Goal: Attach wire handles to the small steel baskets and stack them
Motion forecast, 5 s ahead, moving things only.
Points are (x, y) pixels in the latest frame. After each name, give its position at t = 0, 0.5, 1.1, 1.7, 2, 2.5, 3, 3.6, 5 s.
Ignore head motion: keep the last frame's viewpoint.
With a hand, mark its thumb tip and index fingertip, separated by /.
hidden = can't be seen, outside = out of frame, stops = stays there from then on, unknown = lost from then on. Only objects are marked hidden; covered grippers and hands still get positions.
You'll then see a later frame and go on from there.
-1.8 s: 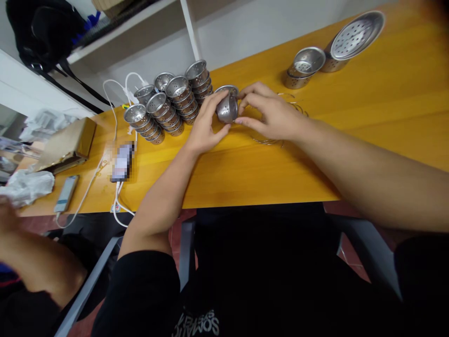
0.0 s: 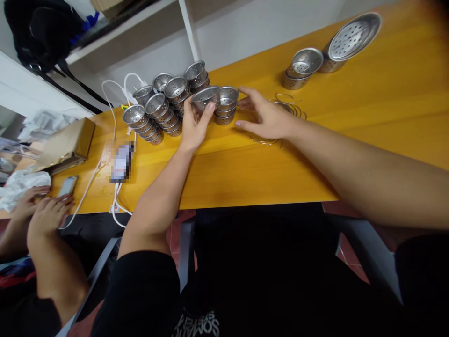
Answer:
small perforated steel basket: (206, 99) (208, 97) (216, 101) (218, 102) (218, 95) (224, 86) stops
stack of steel baskets: (226, 106) (222, 112) (220, 120) (221, 121) (221, 114) (227, 103) stops
small perforated steel basket: (306, 63) (306, 63) (306, 63) (306, 63) (306, 63) (303, 59) (300, 36) (227, 114) (227, 118)
left hand: (205, 109)/(202, 90) (211, 111)/(199, 83) (217, 117)/(211, 94) (218, 118)/(214, 98) (215, 115)/(206, 94) (226, 122)/(220, 117) (224, 120)/(222, 111) (235, 133)/(227, 100) (232, 138)/(233, 104)
right hand: (229, 128)/(227, 90) (228, 132)/(222, 102) (229, 131)/(223, 96) (227, 130)/(218, 100) (260, 92)/(259, 70) (295, 78)/(295, 73) (294, 64)/(287, 58) (225, 138)/(219, 122) (226, 132)/(239, 126)

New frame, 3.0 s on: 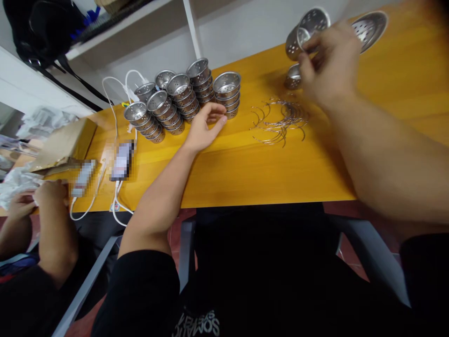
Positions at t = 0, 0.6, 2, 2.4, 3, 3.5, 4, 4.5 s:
small perforated steel basket: (227, 84) (227, 84) (227, 84) (227, 84) (227, 84) (230, 101) hidden hidden
stack of steel baskets: (229, 103) (229, 103) (229, 103) (229, 103) (229, 103) (231, 119) (228, 124) (228, 124)
small perforated steel basket: (306, 34) (231, 112) (230, 116) (224, 113) (209, 106) (204, 94) (224, 98) (224, 99)
left hand: (226, 119)/(224, 110) (237, 132)/(230, 98) (234, 137)/(236, 103) (230, 134)/(225, 100) (203, 106)/(210, 96) (201, 106)/(199, 85) (222, 116)/(218, 86) (221, 115)/(218, 90)
right hand: (298, 63)/(291, 57) (228, 137)/(222, 121) (229, 130)/(242, 125) (236, 107)/(247, 107) (235, 124)/(239, 88) (236, 126)/(231, 94) (229, 131)/(223, 87) (229, 125)/(223, 87)

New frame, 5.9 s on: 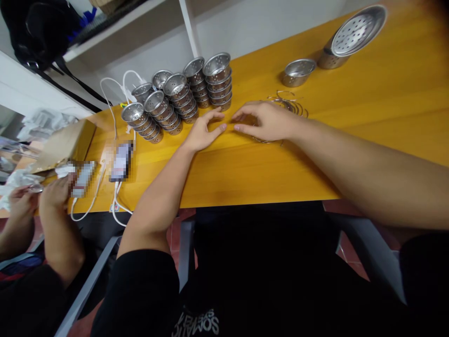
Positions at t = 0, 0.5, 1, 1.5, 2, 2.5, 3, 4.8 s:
small perforated steel basket: (298, 72) (298, 72) (293, 73) (246, 87) (226, 116) (227, 119) (227, 120) (224, 125)
left hand: (227, 127)/(225, 117) (227, 126)/(226, 119) (226, 126)/(226, 120) (232, 129)/(226, 105) (236, 132)/(230, 102) (235, 136)/(231, 104) (236, 136)/(232, 105) (229, 139)/(222, 118)
right hand: (230, 131)/(229, 125) (307, 64)/(326, 25) (289, 86)/(286, 74) (247, 101)/(254, 99) (227, 135)/(226, 130) (233, 134)/(233, 126) (232, 131)/(236, 127) unknown

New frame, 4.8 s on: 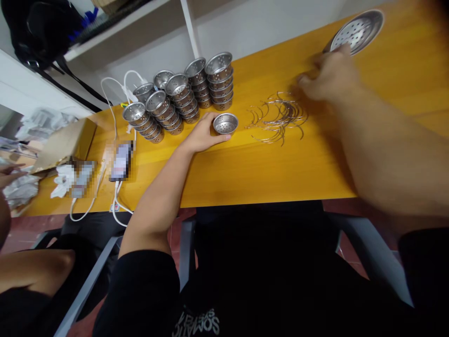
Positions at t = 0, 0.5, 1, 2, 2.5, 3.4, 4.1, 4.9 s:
small perforated steel basket: hidden hidden (317, 51) (312, 29) (227, 107) (226, 115) stops
small perforated steel basket: hidden hidden (297, 77) (288, 82) stops
left hand: (230, 139)/(223, 118) (231, 139)/(223, 120) (231, 140)/(224, 121) (231, 142)/(224, 118) (238, 128)/(227, 91) (230, 130)/(227, 100) (226, 135)/(228, 98) (228, 135)/(227, 101)

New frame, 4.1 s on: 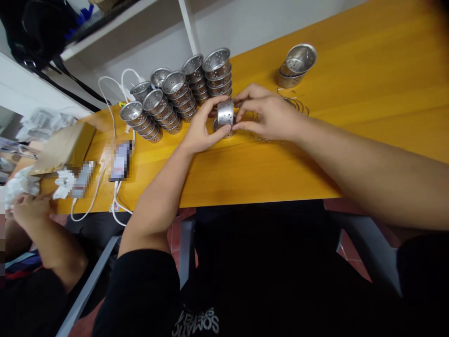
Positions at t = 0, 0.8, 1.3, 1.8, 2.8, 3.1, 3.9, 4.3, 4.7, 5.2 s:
small perforated steel basket: (226, 131) (226, 131) (226, 131) (226, 131) (226, 131) (226, 131) (226, 131) (227, 123) (224, 121) hidden
small perforated steel basket: (300, 59) (300, 59) (300, 59) (300, 59) (300, 59) (300, 59) (297, 56) (297, 40) (233, 94) (225, 106)
right hand: (228, 131)/(236, 126) (230, 135)/(238, 127) (230, 129)/(235, 123) (252, 103)/(255, 100) (233, 124)/(231, 119) (230, 125)/(229, 121) (284, 81)/(286, 70) (284, 60)/(285, 58) (230, 111)/(234, 109) (231, 117)/(233, 117)

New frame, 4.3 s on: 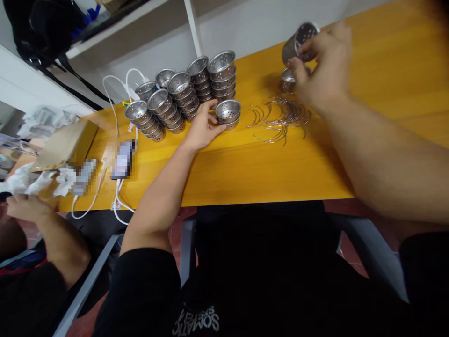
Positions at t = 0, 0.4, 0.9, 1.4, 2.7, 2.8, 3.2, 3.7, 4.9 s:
small perforated steel basket: (300, 44) (240, 94) (232, 106) (233, 109) (223, 101) (224, 103) (227, 101) (226, 104) (237, 92)
left hand: (227, 128)/(219, 101) (238, 129)/(227, 82) (235, 128)/(232, 87) (237, 131)/(237, 95) (223, 119)/(214, 87) (224, 120)/(218, 90) (227, 117)/(222, 97) (229, 118)/(224, 99) (226, 120)/(218, 116)
right hand: (287, 64)/(288, 62) (234, 112)/(238, 110) (235, 118)/(236, 117) (235, 123)/(242, 119) (241, 123)/(243, 119) (239, 121)/(238, 110) (237, 119)/(231, 103) (238, 118)/(232, 102) (289, 81)/(296, 72)

